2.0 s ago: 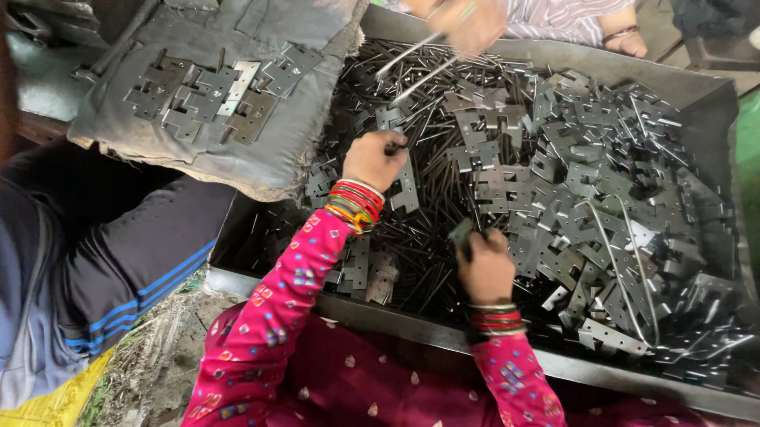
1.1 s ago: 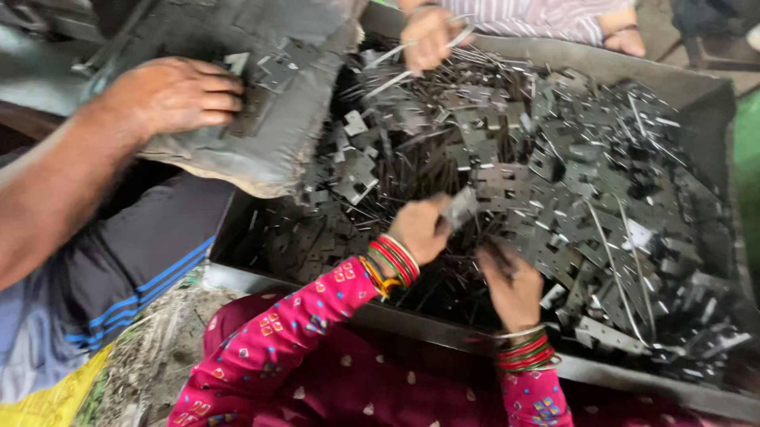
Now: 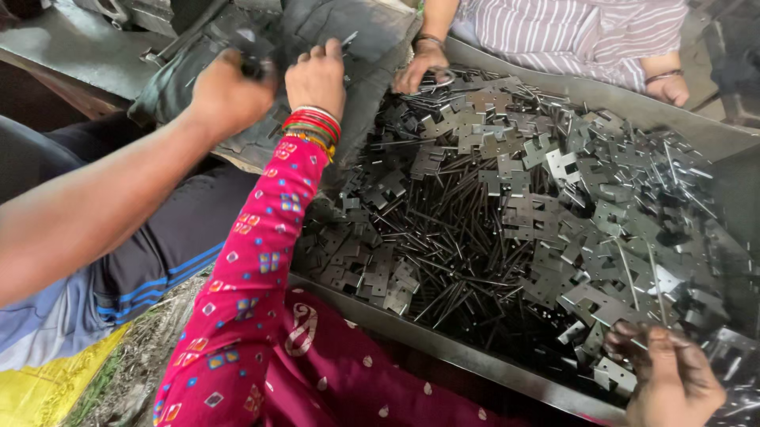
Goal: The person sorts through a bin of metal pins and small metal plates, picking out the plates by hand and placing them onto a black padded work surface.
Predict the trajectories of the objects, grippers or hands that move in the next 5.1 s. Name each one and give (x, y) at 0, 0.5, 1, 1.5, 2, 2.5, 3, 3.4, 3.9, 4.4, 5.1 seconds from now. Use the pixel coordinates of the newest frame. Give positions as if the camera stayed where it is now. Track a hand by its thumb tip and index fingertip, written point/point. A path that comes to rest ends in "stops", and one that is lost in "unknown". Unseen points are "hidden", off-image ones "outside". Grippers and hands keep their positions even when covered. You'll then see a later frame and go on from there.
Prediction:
notched steel hinge plate: (344, 45) (346, 62) (347, 78) (347, 78) (347, 78) hidden hidden hidden hidden hidden hidden
dark hinge plate: (602, 308) (581, 321) (587, 365) (485, 294) (606, 328) (537, 337) (546, 289) hidden hidden hidden hidden
notched steel hinge plate: hidden hidden hidden hidden (481, 257) (492, 219) (510, 252) (482, 192) (298, 23) hidden hidden
dark hinge plate: hidden hidden hidden hidden hidden hidden hidden hidden (551, 287) (550, 327) (491, 289)
left hand: (329, 63)/(330, 53) (355, 54)/(349, 44) (385, 185)/(384, 183) (397, 191)/(397, 189) (469, 257)/(468, 246) (482, 200)/(498, 199) (490, 268)/(497, 238) (451, 215)/(462, 176) (281, 42)/(281, 35) (331, 65)/(329, 40) (444, 250)/(444, 234)
right hand: (659, 340)/(644, 342) (621, 342)/(625, 321) (615, 351)/(607, 334) (481, 304)/(491, 293) (584, 311)/(584, 310) (550, 310)/(539, 297) (530, 279)/(542, 266) (549, 275)/(560, 254) (575, 289)/(585, 285) (595, 334)/(597, 317) (480, 295)/(492, 287)

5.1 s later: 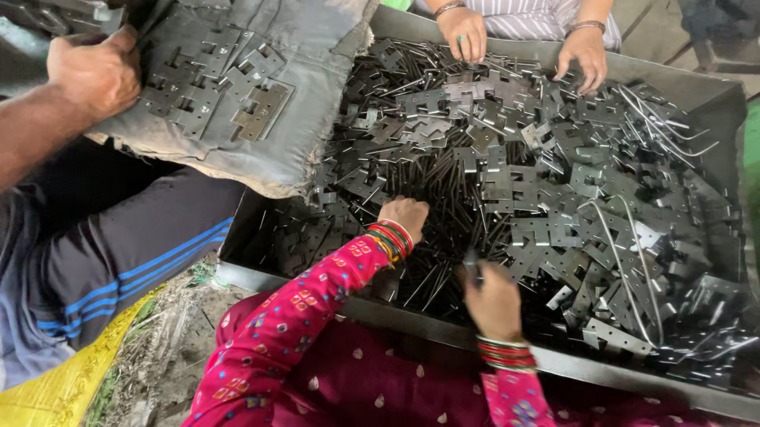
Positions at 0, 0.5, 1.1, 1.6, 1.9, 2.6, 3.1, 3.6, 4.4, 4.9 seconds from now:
dark hinge plate: (471, 266) (551, 289) (532, 251) hidden hidden hidden hidden hidden hidden hidden
notched steel hinge plate: hidden (433, 176) (479, 195) (294, 62) (295, 64) (295, 64) (295, 64) (295, 64) hidden hidden
notched steel hinge plate: hidden hidden hidden (515, 232) (527, 240) (488, 269) (570, 289) (492, 270) hidden hidden
notched steel hinge plate: hidden hidden hidden hidden hidden (385, 156) (425, 142) (479, 247) (220, 10) hidden
left hand: (422, 234)/(420, 218) (414, 180)/(426, 159) (459, 211)/(464, 189) (291, 76)/(281, 60) (386, 149)/(385, 134) (400, 186)/(402, 168) (405, 158)/(415, 130) (468, 268)/(467, 246) (208, 26)/(206, 9) (209, 14)/(200, 16)
right hand: (461, 272)/(472, 263) (563, 272)/(555, 265) (515, 242)/(522, 237) (502, 237)/(521, 222) (520, 241)/(535, 225) (477, 272)/(483, 283) (575, 273)/(562, 270) (510, 267)/(484, 271) (501, 288)/(511, 264) (503, 284)/(512, 263)

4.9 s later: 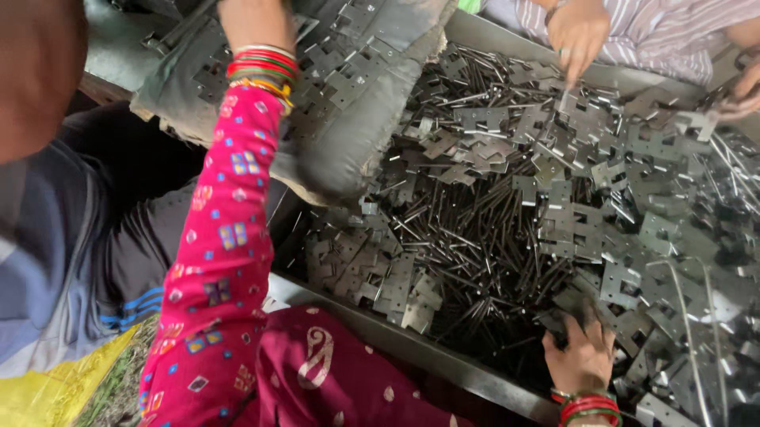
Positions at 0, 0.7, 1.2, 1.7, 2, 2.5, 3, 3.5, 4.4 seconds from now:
dark hinge plate: (565, 313) (634, 377) (489, 298) (562, 360) (518, 316) (521, 330) (532, 340) (526, 330) hidden
notched steel hinge plate: hidden hidden hidden (484, 250) (507, 309) (520, 319) (516, 288) (519, 289) hidden
left hand: (286, 5)/(277, 6) (411, 273)/(404, 272) (419, 264)/(410, 254) (479, 226)/(489, 225) (510, 325)/(515, 293) (525, 328)/(518, 314) (502, 285)/(498, 276) (523, 314)/(520, 289) (437, 191)/(421, 176)
right hand: (549, 332)/(563, 312) (693, 365)/(671, 364) (476, 306)/(493, 305) (579, 329)/(558, 312) (537, 304)/(515, 290) (546, 311)/(520, 296) (530, 324)/(533, 304) (556, 312)/(533, 298) (570, 320)/(581, 314)

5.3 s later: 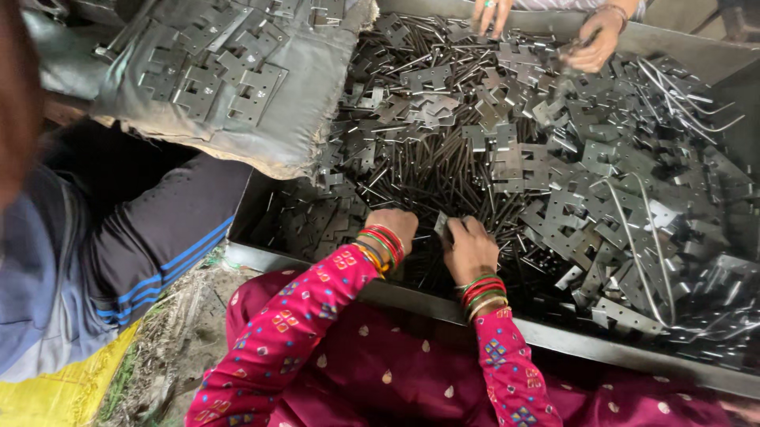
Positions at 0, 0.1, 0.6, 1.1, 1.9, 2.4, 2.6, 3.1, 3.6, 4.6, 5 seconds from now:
dark hinge plate: (443, 227) (446, 223) (561, 255) (516, 239) hidden hidden hidden hidden hidden hidden hidden
notched steel hinge plate: hidden (416, 228) (438, 174) (455, 173) (292, 99) (292, 99) (292, 99) (292, 99) hidden hidden hidden
notched steel hinge plate: hidden hidden hidden hidden (544, 234) (578, 285) (501, 238) (491, 241) (456, 240) (530, 230) hidden
notched steel hinge plate: hidden hidden hidden hidden hidden hidden hidden (435, 201) (430, 183) (471, 205) (441, 149)
left hand: (404, 237)/(405, 231) (402, 221)/(399, 215) (437, 169)/(439, 169) (434, 199)/(437, 176) (398, 174)/(386, 163) (388, 221)/(387, 218) (389, 232)/(388, 221) (422, 158)/(433, 181) (429, 180)/(430, 177) (453, 228)/(458, 201) (406, 178)/(422, 152)
right hand: (446, 240)/(450, 222) (447, 238)/(452, 220) (587, 237)/(565, 231) (497, 241)/(509, 225) (549, 257)/(555, 244) (601, 266)/(586, 258) (484, 238)/(481, 227) (468, 245)/(468, 243) (446, 247)/(467, 249) (517, 226)/(546, 211) (539, 233)/(558, 218)

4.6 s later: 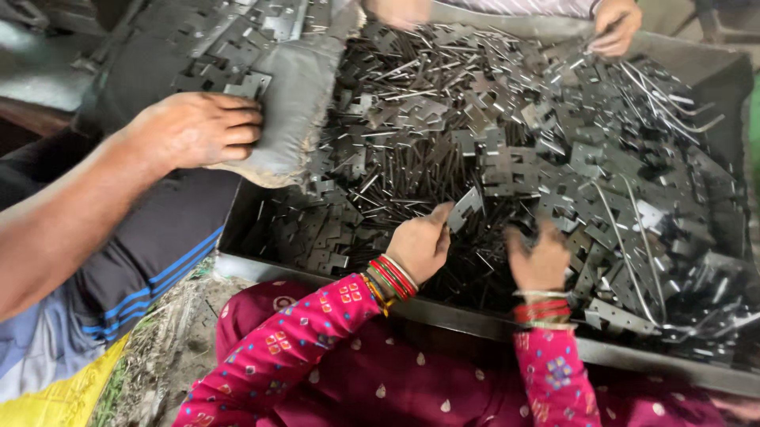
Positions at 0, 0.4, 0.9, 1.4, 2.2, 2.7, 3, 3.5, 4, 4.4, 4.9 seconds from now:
notched steel hinge plate: (464, 210) (434, 155) (263, 93) (259, 101) (259, 101) hidden hidden hidden hidden hidden hidden
dark hinge plate: hidden (544, 222) (541, 225) (568, 244) (457, 243) (512, 273) (484, 251) hidden hidden hidden hidden
notched steel hinge plate: hidden hidden hidden hidden (419, 206) (453, 198) (485, 230) (250, 83) (254, 98) stops
dark hinge plate: hidden hidden hidden hidden hidden hidden hidden hidden (522, 257) (577, 292) (467, 270)
left hand: (447, 234)/(452, 207) (400, 185)/(415, 159) (313, 116)/(285, 77) (387, 265)/(387, 255) (413, 203)/(408, 199) (448, 196)/(449, 188) (467, 261)/(474, 233) (249, 104)/(240, 75) (375, 198)/(372, 194) (361, 220)/(358, 212) (370, 188)/(369, 186)
right hand: (510, 230)/(538, 215) (531, 236)/(550, 221) (521, 249)/(532, 231) (601, 250)/(603, 243) (446, 245)/(464, 247) (525, 250)/(513, 240) (508, 241)/(482, 238) (522, 248)/(531, 232) (525, 255)/(528, 247) (621, 271)/(595, 273) (464, 282)/(474, 269)

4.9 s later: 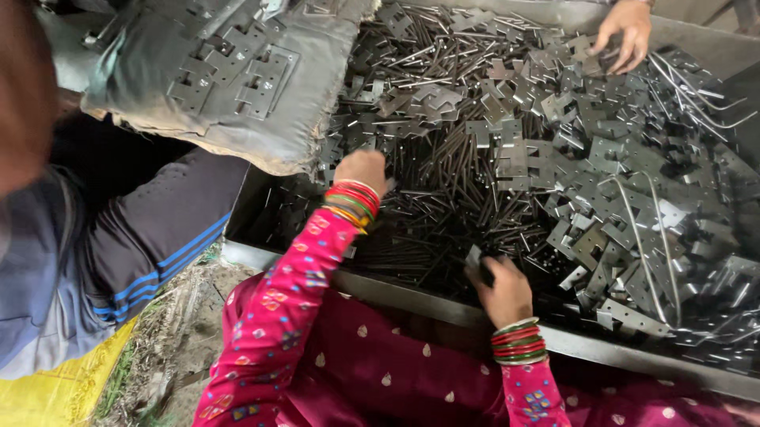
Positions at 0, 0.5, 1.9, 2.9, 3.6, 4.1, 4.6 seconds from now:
dark hinge plate: (476, 262) (540, 287) hidden hidden hidden hidden hidden
notched steel hinge plate: (386, 186) (434, 182) (267, 91) (267, 91) hidden hidden hidden
notched steel hinge plate: hidden hidden (554, 251) (472, 246) (493, 249) hidden hidden
notched steel hinge plate: hidden hidden hidden (414, 182) (487, 233) (276, 64) (262, 87)
left hand: (379, 178)/(378, 175) (420, 177)/(427, 153) (378, 178)/(374, 175) (404, 155)/(405, 144) (480, 251)/(479, 223) (270, 92)/(265, 59) (364, 184)/(360, 174)
right hand: (472, 273)/(483, 261) (561, 260)/(547, 246) (585, 256)/(586, 251) (451, 248)/(460, 243) (516, 249)/(494, 237) (561, 253)/(571, 243) (592, 261)/(571, 248)

